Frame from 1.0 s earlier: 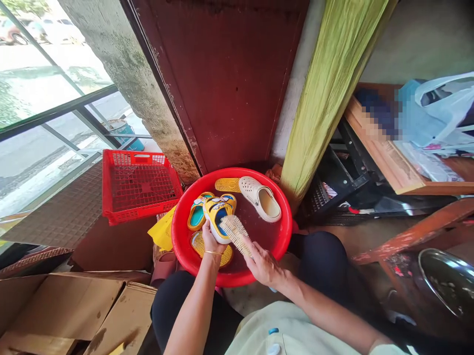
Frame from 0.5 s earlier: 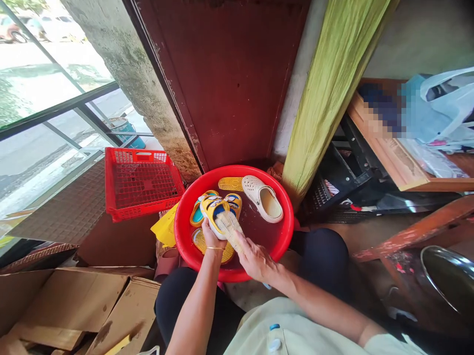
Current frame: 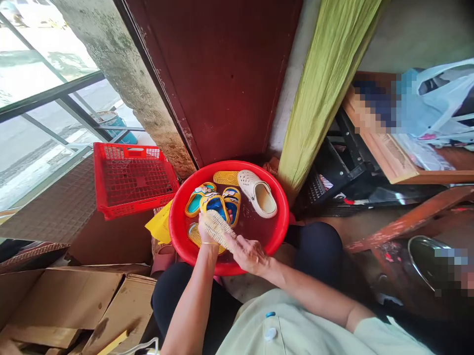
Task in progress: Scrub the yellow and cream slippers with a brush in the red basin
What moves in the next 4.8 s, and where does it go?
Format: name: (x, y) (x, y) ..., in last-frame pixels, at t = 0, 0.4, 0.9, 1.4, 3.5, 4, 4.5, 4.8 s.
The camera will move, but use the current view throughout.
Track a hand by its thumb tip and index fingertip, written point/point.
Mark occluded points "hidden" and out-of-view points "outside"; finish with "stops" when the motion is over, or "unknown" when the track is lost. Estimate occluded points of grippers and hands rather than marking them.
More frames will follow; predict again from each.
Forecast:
scrub brush with blue handle: (226, 237) (249, 228) (258, 211) (239, 230) (237, 205) (224, 242) (226, 237) (277, 209)
yellow sandal with blue insole: (213, 209) (208, 212) (211, 210) (215, 210) (219, 212) (213, 210) (207, 208) (236, 206)
left hand: (201, 213)/(216, 204) (206, 209)/(216, 203) (204, 210)/(219, 204) (211, 211)/(230, 209) (214, 210)/(220, 204) unknown
right hand: (236, 249)/(224, 233) (263, 235)/(250, 226) (271, 222)/(259, 218) (250, 227)/(240, 228) (238, 207)/(234, 204) (231, 244)/(227, 237) (238, 237)/(232, 231) (275, 213)/(274, 213)

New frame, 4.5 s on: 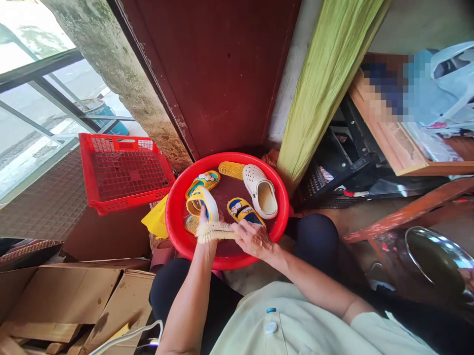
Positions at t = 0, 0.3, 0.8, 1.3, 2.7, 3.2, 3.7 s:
scrub brush with blue handle: (224, 233) (277, 203) (286, 222) (277, 223) (263, 224) stops
yellow sandal with blue insole: (203, 205) (223, 200) (223, 208) (223, 212) (226, 193) stops
yellow slipper with green dinosaur: (193, 225) (193, 225) (193, 225) (193, 225) (205, 213) (200, 207) hidden
left hand: (205, 206)/(216, 204) (226, 202)/(223, 202) (226, 208)/(223, 210) (235, 224)/(229, 213) (198, 213)/(192, 206) (175, 212)/(167, 209) unknown
right hand: (237, 233)/(231, 227) (276, 207)/(274, 207) (285, 219)/(280, 217) (276, 221)/(273, 221) (264, 222)/(263, 219) stops

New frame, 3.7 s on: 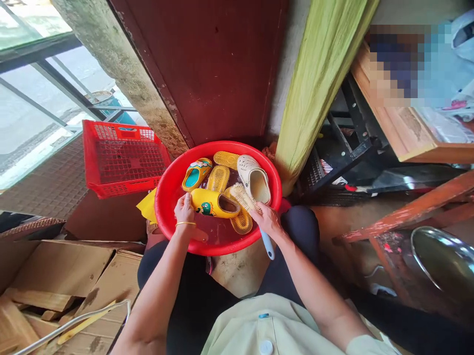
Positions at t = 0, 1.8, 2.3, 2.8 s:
scrub brush with blue handle: (252, 213) (230, 203) (232, 205) (232, 208)
right hand: (251, 211)/(251, 208) (219, 197)/(220, 198) (224, 195)/(224, 196) (222, 198)/(223, 201)

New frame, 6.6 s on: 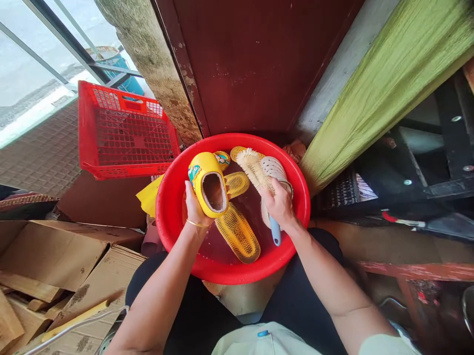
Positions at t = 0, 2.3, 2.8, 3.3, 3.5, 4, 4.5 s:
scrub brush with blue handle: (263, 187) (250, 224) (255, 221) (254, 215) (258, 204) (261, 212) (258, 204)
yellow slipper with green dinosaur: (208, 183) (217, 184) (229, 191) (203, 179) (206, 184) (210, 185) (203, 188)
left hand: (187, 180)/(215, 173) (201, 181)/(217, 179) (225, 188)/(229, 190) (188, 176)/(200, 176) (188, 180)/(207, 175) (199, 178)/(213, 178) (225, 198)/(217, 185)
right hand: (262, 187)/(259, 185) (241, 215)/(242, 218) (247, 200)/(246, 201) (248, 210)/(249, 212) (258, 197)/(258, 199) (257, 205)/(257, 204) (256, 199)/(256, 202)

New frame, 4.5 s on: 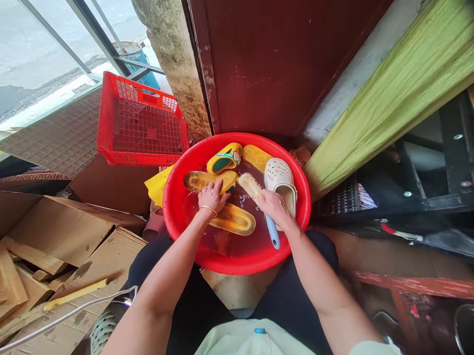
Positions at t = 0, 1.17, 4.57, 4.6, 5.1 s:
scrub brush with blue handle: (261, 202) (254, 214) (227, 221) stops
yellow slipper with green dinosaur: (210, 181) (231, 179) (219, 184) (218, 184) (224, 184)
left hand: (230, 193)/(222, 180) (221, 178)/(227, 177) (218, 170)/(217, 170) (219, 171)/(217, 170) (219, 175)/(214, 167)
right hand: (259, 197)/(258, 200) (243, 200)/(241, 188) (224, 213)/(231, 193) (225, 213)/(231, 194) (227, 213)/(228, 198)

